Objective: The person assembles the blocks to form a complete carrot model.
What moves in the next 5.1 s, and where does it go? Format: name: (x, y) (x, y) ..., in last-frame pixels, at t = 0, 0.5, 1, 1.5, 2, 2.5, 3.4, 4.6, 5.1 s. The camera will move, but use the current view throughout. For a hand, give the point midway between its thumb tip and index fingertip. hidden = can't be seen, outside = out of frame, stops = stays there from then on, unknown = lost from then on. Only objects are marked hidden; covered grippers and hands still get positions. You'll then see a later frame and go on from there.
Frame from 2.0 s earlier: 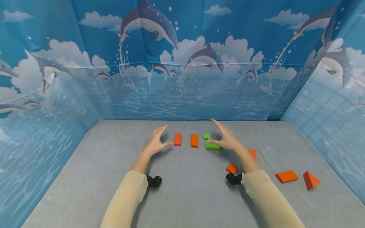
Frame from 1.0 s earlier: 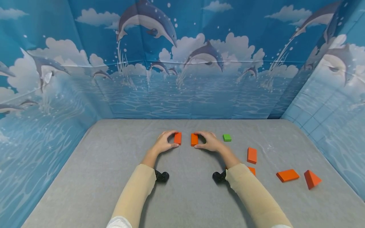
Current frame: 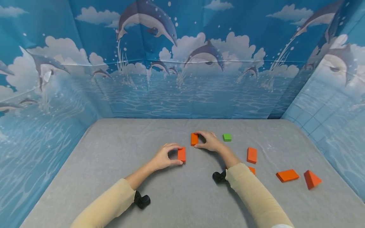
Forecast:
orange rectangular block: (182, 155) (184, 162) stops
orange rectangular block: (194, 139) (194, 139) (193, 142) (193, 159) stops
orange rectangular block: (252, 155) (252, 155) (252, 155) (252, 155) (252, 155) (252, 155) (252, 155) (229, 152) (203, 159)
left hand: (188, 155) (190, 163) stops
right hand: (200, 139) (200, 139) (199, 141) (198, 159) (197, 161) (197, 161) (254, 148) (235, 152) (208, 159)

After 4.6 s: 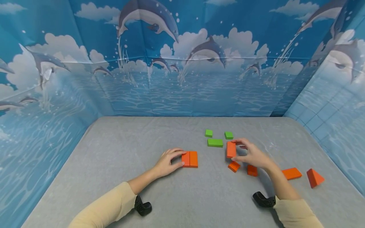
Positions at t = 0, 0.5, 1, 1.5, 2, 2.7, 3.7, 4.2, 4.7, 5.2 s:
orange rectangular block: (231, 150) (204, 158) stops
small orange square block: (234, 167) (234, 167) (234, 167) (234, 167) (234, 167) (234, 165) (197, 167) (190, 170) stops
right hand: (237, 150) (210, 158) (206, 159) (209, 156) (236, 153) (240, 166) (204, 167) (196, 170) stops

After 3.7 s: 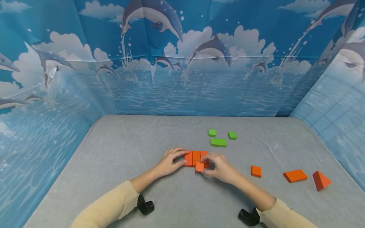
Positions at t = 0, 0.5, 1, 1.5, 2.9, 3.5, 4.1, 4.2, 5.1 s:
small orange square block: (200, 167) (193, 171) stops
small orange square block: (256, 171) (256, 171) (256, 171) (256, 171) (256, 171) (256, 171) (234, 166) (226, 166) (201, 170)
right hand: (207, 167) (199, 171) (199, 171) (199, 171) (249, 161) (262, 171) (239, 166) (231, 167) (208, 171)

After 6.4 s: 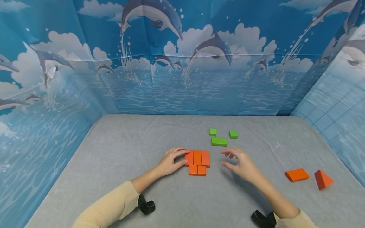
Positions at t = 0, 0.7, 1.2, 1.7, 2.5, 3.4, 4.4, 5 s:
orange rectangular block: (297, 175) (297, 175) (297, 175) (288, 167) (211, 177) (198, 179) stops
right hand: (228, 159) (295, 166) (303, 175) (293, 169) (217, 178) (205, 181) (205, 180) (253, 155)

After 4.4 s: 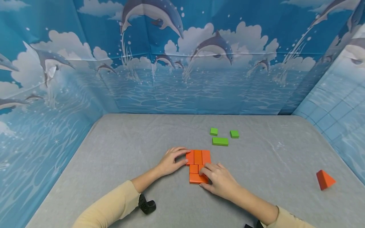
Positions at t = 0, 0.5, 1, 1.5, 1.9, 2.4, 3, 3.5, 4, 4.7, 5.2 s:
orange triangular block: (325, 180) (325, 180) (325, 180) (325, 181) (327, 182) (317, 177) (228, 176) (198, 187) stops
right hand: (206, 180) (254, 155) (313, 166) (324, 176) (327, 176) (325, 175) (236, 178) (205, 189) (204, 188) (204, 188) (207, 177)

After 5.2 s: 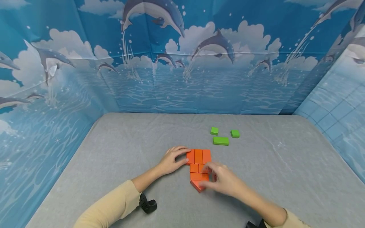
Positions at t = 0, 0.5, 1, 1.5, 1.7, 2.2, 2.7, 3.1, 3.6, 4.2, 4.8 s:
green rectangular block: (221, 141) (221, 141) (221, 141) (220, 140) (212, 139) (198, 144) stops
right hand: (208, 176) (228, 139) (229, 142) (228, 141) (220, 140) (206, 144) (206, 144) (205, 145) (211, 133) (222, 130) (218, 133)

